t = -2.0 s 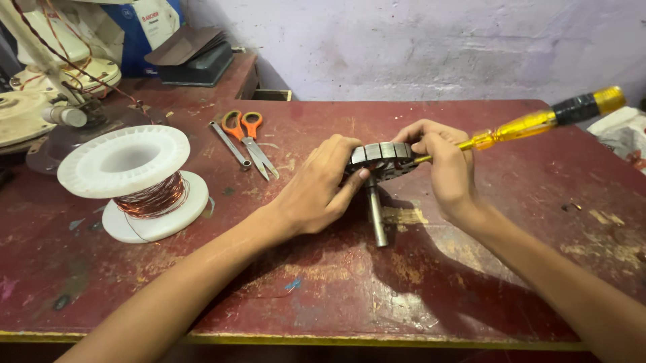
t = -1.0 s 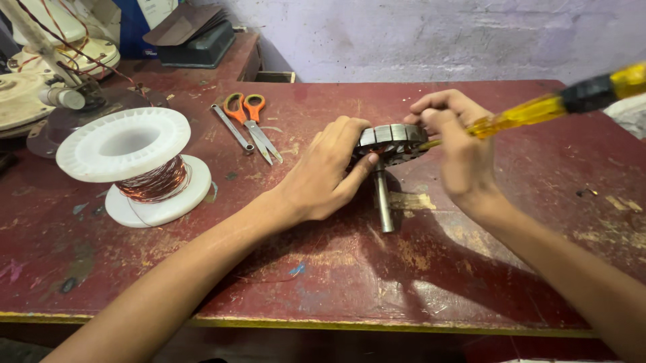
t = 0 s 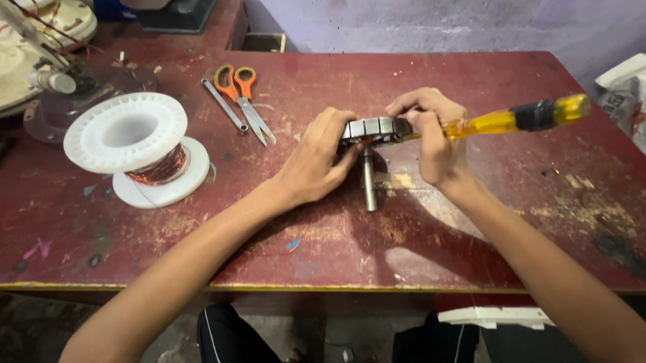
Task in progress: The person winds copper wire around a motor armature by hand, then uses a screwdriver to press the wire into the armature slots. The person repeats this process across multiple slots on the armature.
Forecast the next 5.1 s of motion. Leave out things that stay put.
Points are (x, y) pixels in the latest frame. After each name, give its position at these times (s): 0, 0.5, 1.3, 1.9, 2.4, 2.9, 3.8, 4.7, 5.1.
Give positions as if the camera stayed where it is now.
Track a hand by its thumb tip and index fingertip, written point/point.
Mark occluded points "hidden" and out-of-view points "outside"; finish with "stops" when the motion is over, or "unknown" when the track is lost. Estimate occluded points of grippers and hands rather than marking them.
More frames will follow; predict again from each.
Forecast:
yellow-handled screwdriver with black tape: (466, 127) (473, 119) (545, 126) (476, 171) (453, 206) (442, 184) (431, 174) (424, 116) (392, 129)
right hand: (417, 115)/(395, 115) (423, 92)/(417, 121) (524, 78)/(471, 115) (435, 125)/(402, 111) (405, 165)/(395, 166) (371, 138)/(392, 128) (365, 151)/(381, 137) (378, 132)/(381, 131) (370, 133)/(375, 132)

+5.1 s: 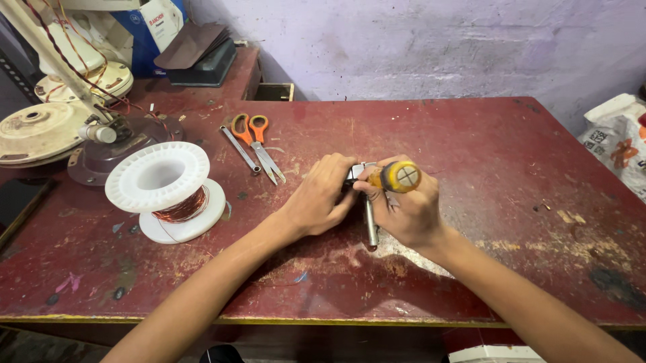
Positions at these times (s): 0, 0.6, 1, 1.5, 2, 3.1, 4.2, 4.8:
yellow-handled screwdriver with black tape: (382, 177) (390, 183) (395, 181) (479, 201) (446, 198) (459, 216) (457, 236) (445, 234)
right hand: (362, 181)/(366, 180) (365, 184)/(367, 181) (360, 184)/(368, 180) (407, 179)/(410, 185) (385, 171)/(403, 185) (393, 179)/(381, 186) (413, 190)/(389, 191) (401, 193)/(385, 197)

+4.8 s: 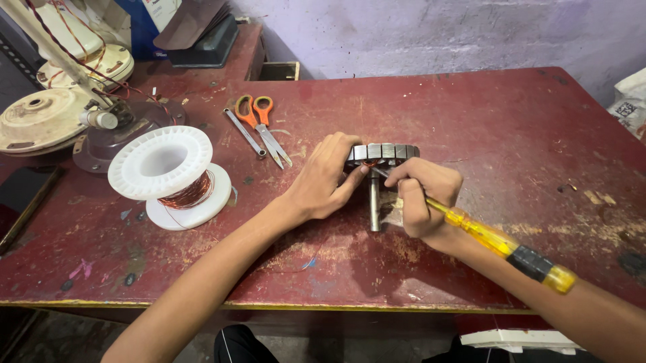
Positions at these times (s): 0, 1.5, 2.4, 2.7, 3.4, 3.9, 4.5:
yellow-handled screwdriver with black tape: (459, 219) (468, 215) (476, 193) stops

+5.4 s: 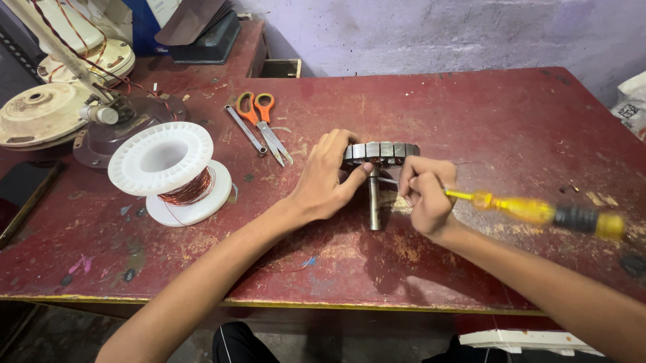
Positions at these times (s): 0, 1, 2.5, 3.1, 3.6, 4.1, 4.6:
yellow-handled screwdriver with black tape: (486, 201) (418, 179) (411, 187) (421, 185) (399, 181) (403, 188) (395, 189)
right hand: (421, 177)/(412, 195) (395, 167)/(401, 143) (391, 176)/(397, 144) (391, 174)/(396, 144) (379, 172)/(396, 142) (390, 170)/(395, 143) (379, 170)/(398, 141)

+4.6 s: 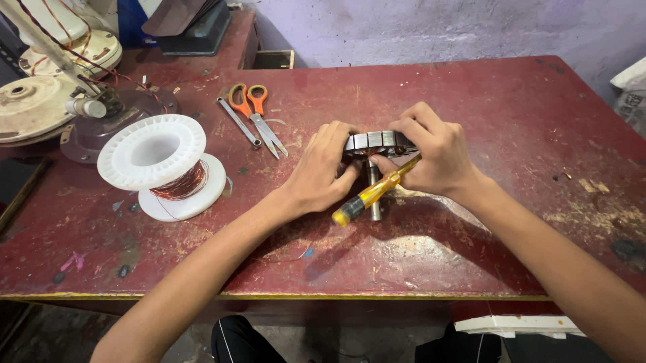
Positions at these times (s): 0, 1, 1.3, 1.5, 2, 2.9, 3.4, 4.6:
yellow-handled screwdriver with black tape: (391, 179) (390, 175) (392, 171) (395, 176) (393, 177) (473, 230) (454, 228) (398, 242)
left hand: (355, 167)/(357, 137) (353, 167)/(356, 138) (354, 167)/(357, 136) (359, 165)/(356, 137) (365, 162)/(356, 136) stops
right hand: (375, 160)/(394, 131) (370, 163)/(396, 136) (372, 163)/(397, 140) (378, 161)/(395, 136) (378, 159)/(394, 137) (430, 164)/(416, 158) (407, 181)/(401, 175) (378, 179)/(385, 181)

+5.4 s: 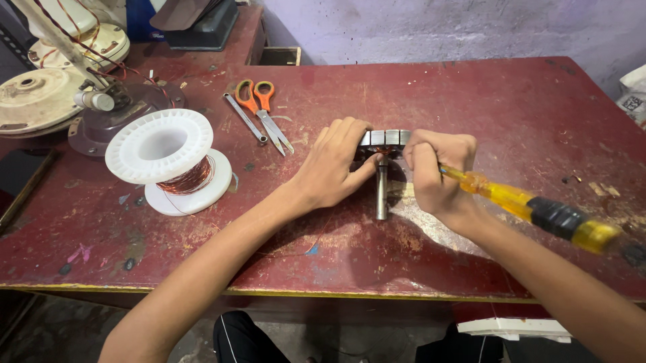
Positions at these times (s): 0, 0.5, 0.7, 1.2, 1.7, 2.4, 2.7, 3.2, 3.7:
yellow-handled screwdriver with black tape: (477, 185) (488, 164) (497, 152) (502, 149) (511, 168) (497, 155) (489, 133) (501, 160) (499, 172)
right hand: (425, 148)/(413, 167) (428, 142)/(419, 168) (428, 136)/(425, 164) (430, 139)/(430, 163) (436, 148)/(433, 167) (429, 140)/(426, 166) stops

